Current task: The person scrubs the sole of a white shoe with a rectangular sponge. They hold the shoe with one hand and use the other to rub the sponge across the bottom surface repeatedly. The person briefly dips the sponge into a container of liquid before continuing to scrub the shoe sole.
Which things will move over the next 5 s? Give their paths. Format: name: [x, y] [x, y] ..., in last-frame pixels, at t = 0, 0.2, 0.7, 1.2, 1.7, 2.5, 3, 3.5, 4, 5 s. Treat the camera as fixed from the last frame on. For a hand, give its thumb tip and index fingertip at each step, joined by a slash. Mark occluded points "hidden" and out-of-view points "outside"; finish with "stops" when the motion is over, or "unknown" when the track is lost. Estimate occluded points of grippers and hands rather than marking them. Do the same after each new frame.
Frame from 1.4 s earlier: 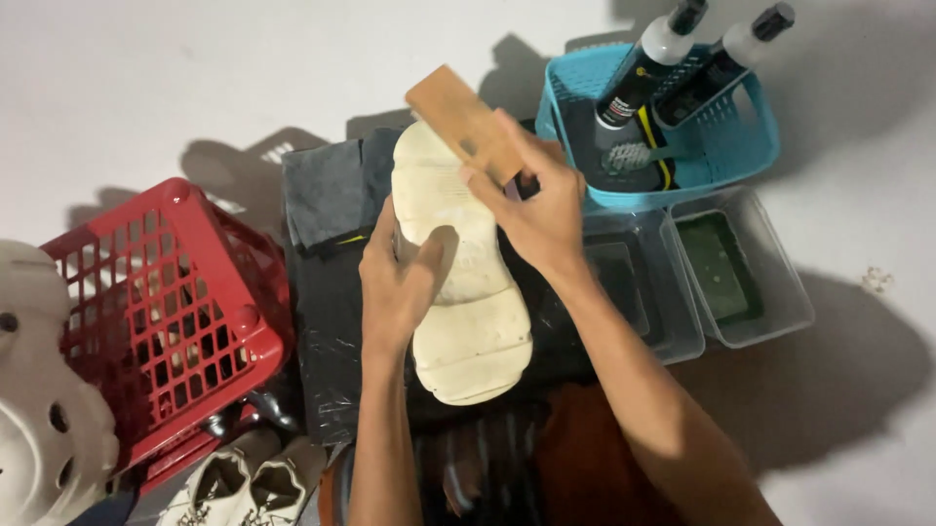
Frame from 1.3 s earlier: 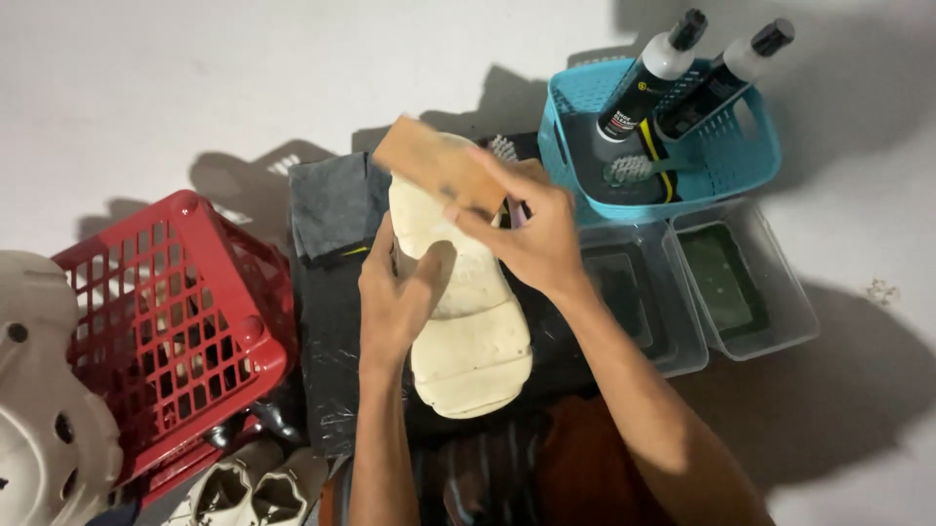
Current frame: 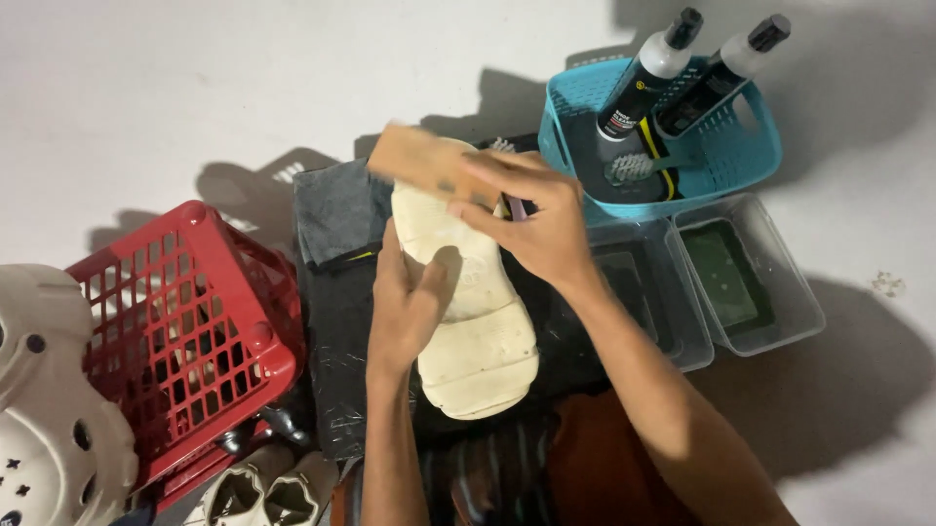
tan rectangular scrubbing sponge: [436, 167] [440, 168] [483, 164] [467, 201] [493, 197] [510, 206] [509, 202] [499, 233] [502, 183] [462, 188]
left hand: [445, 266]/[439, 212] [445, 264]/[436, 209] [446, 259]/[408, 198] [458, 263]/[419, 205] [458, 258]/[425, 192] [444, 272]/[416, 197] [443, 265]/[440, 205] [446, 259]/[417, 183] [444, 258]/[444, 206] [435, 269]/[437, 201]
right hand: [453, 206]/[462, 156] [461, 215]/[465, 159] [493, 221]/[513, 150] [465, 234]/[467, 162] [488, 234]/[501, 172] [509, 252]/[509, 187] [505, 237]/[507, 172] [505, 260]/[496, 199] [500, 221]/[522, 148] [478, 232]/[478, 172]

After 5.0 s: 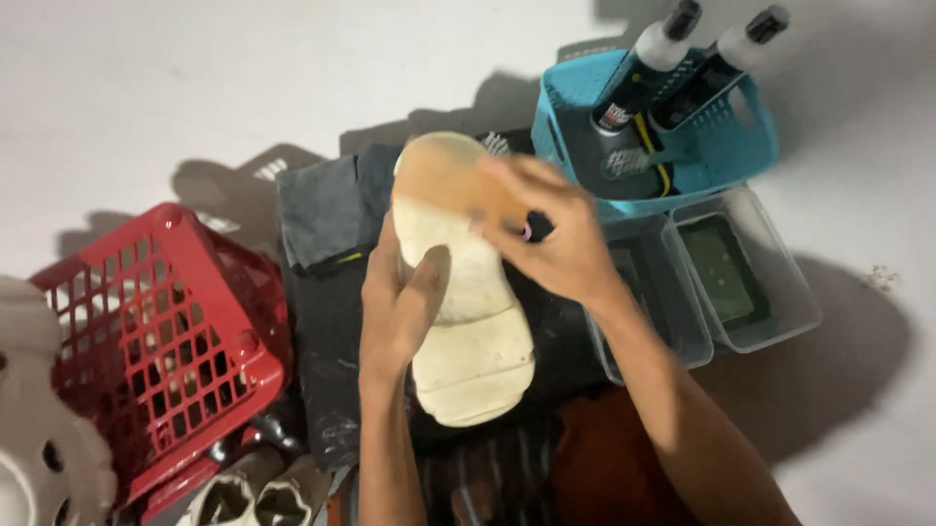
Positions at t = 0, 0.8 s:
left hand: [432, 271]/[432, 199] [467, 256]/[411, 208]

